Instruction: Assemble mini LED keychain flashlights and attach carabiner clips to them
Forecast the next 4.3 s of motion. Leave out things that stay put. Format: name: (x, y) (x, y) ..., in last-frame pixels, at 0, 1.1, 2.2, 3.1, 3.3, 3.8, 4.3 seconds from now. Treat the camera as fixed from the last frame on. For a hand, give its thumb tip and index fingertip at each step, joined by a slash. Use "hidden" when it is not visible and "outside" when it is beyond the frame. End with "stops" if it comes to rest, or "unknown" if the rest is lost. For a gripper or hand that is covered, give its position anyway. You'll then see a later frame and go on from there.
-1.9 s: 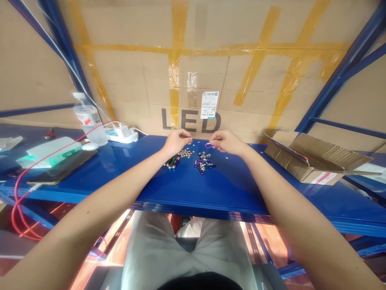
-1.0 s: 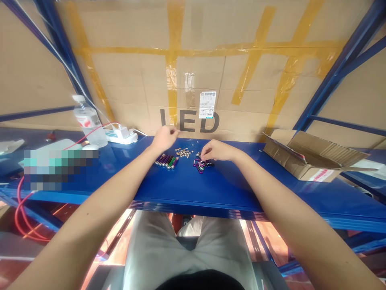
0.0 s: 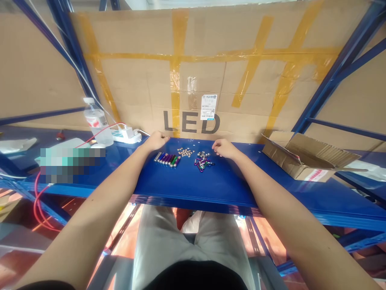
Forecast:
purple mini flashlight body: hidden hidden (205, 142) (202, 146) (202, 148) (200, 151) (201, 151)
left hand: (170, 139)/(162, 142) (182, 160)/(183, 158) (189, 154)/(190, 155) (190, 158)/(190, 157) (194, 148)/(194, 148) (196, 146)/(198, 146) (192, 143)/(194, 144)
right hand: (215, 151)/(213, 150) (206, 146)/(205, 148) (204, 142)/(202, 140) (204, 150)/(202, 146) (203, 150)/(200, 147) (200, 152)/(199, 150) (200, 152)/(199, 150)

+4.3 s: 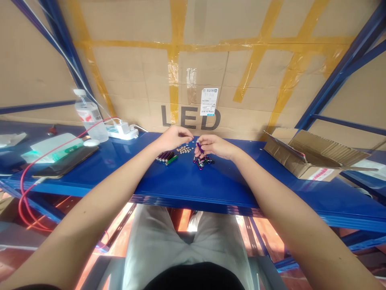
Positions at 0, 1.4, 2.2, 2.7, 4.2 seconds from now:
purple mini flashlight body: (200, 148) (189, 151) (198, 146) (197, 141) (195, 147)
left hand: (191, 140)/(192, 141) (180, 144)/(184, 146) (192, 141)/(192, 139) (194, 138)/(197, 139) (190, 130)/(190, 134)
right hand: (199, 149)/(198, 147) (195, 152)/(189, 155) (201, 147)/(198, 144) stops

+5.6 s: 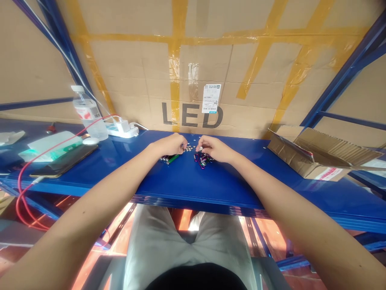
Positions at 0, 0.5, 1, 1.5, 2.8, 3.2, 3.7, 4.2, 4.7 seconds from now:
left hand: (179, 151)/(184, 152) (199, 141)/(201, 141) (199, 142)/(200, 143) (198, 142)/(199, 141) (190, 150)/(190, 155) (192, 145)/(192, 146) (202, 141)/(202, 142) (203, 142)/(202, 144) (202, 140)/(204, 141)

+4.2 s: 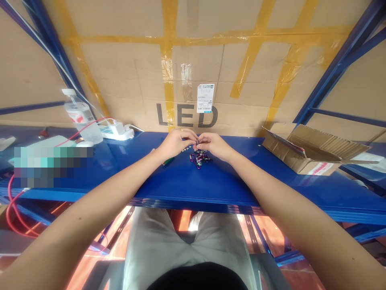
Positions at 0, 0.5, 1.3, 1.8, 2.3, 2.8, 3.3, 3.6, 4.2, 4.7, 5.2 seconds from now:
purple mini flashlight body: (197, 143) (196, 143) (187, 132) (190, 133) (196, 141) (196, 141) (196, 142) (194, 139) stops
silver flashlight end cap with chain: hidden hidden (199, 148) (203, 137) (199, 136) stops
left hand: (198, 142)/(197, 144) (197, 141)/(199, 141) (189, 131)/(189, 132) (194, 137)/(192, 135) (199, 144)/(199, 142) (200, 145)/(201, 143) (199, 145)/(198, 143) (199, 145)/(197, 142) (197, 141)/(197, 141) (193, 137)/(196, 142) (193, 135)/(194, 141)
right hand: (195, 148)/(196, 144) (194, 147)/(196, 143) (203, 148)/(200, 148) (203, 140)/(203, 141) (201, 135)/(200, 137) (201, 136)/(198, 139) (199, 138)/(203, 141) stops

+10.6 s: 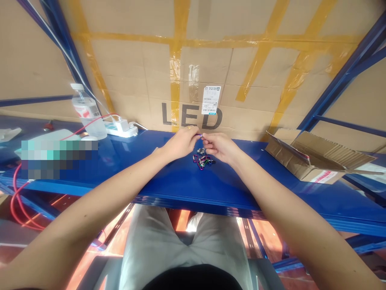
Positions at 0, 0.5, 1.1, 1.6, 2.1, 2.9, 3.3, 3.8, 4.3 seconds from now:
purple mini flashlight body: (200, 135) (186, 133) (187, 135) (189, 129) (196, 129) (199, 131) (199, 131) (197, 130) (196, 133)
silver flashlight end cap with chain: (203, 135) (190, 134) (193, 138) (193, 129) (199, 129) (201, 130) (202, 131) hidden hidden
left hand: (198, 135)/(199, 139) (187, 136)/(188, 135) (190, 139)/(191, 137) (189, 131)/(194, 130) (200, 138)/(199, 142) (201, 140)/(202, 145) (201, 142)/(203, 146) (200, 139)/(201, 143) (204, 134)/(197, 142)
right hand: (202, 135)/(204, 138) (199, 154)/(193, 156) (191, 160)/(197, 163) (200, 146)/(202, 146) (200, 143)/(197, 146) (202, 144)/(204, 148) (201, 146)/(204, 148) (201, 141)/(202, 148) (203, 140)/(199, 144)

